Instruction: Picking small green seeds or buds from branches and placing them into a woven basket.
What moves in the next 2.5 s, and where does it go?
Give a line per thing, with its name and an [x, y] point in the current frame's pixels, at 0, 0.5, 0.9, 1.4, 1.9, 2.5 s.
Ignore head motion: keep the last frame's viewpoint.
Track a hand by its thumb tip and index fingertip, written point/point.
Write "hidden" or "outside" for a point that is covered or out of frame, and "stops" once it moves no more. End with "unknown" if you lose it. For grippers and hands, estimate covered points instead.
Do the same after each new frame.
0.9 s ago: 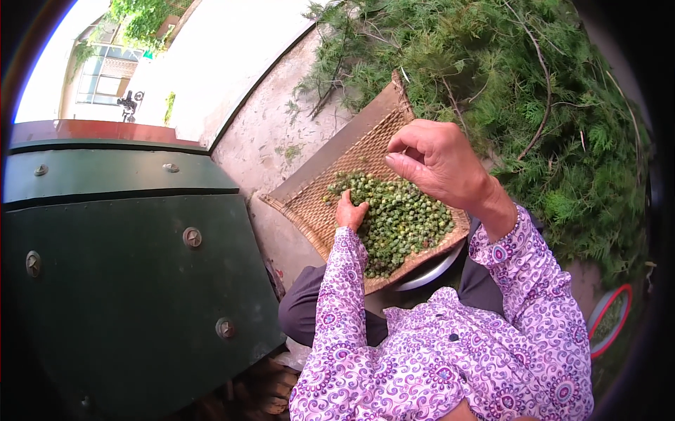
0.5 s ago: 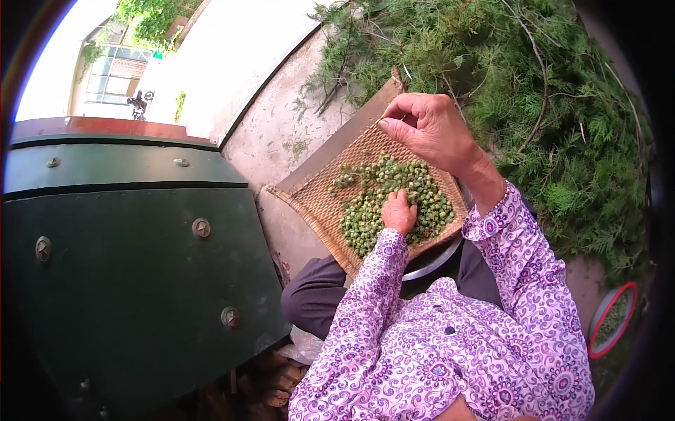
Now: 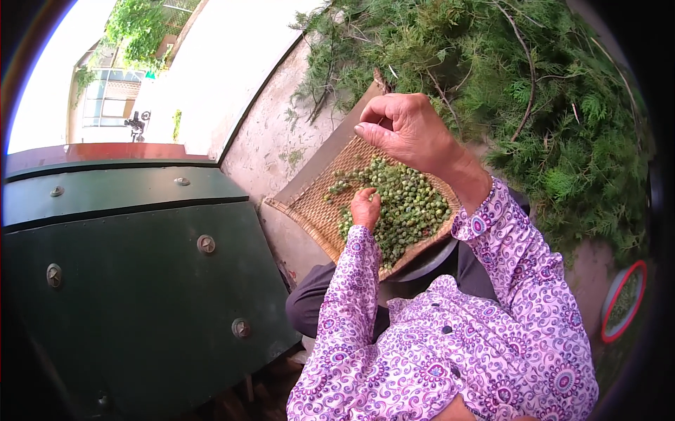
small green seed: [372, 195] [382, 188] [375, 197] [375, 188] [376, 179] [375, 201]
left hand: [379, 196]/[374, 191] [385, 188]/[385, 186] [373, 190]/[372, 189] [392, 168]/[391, 167] [378, 177]/[375, 179] [375, 201]/[375, 199]
right hand: [360, 128]/[366, 124] [360, 126]/[366, 121] [364, 118]/[371, 118] [370, 119]/[378, 117] [369, 112]/[376, 111] [365, 113]/[373, 111]

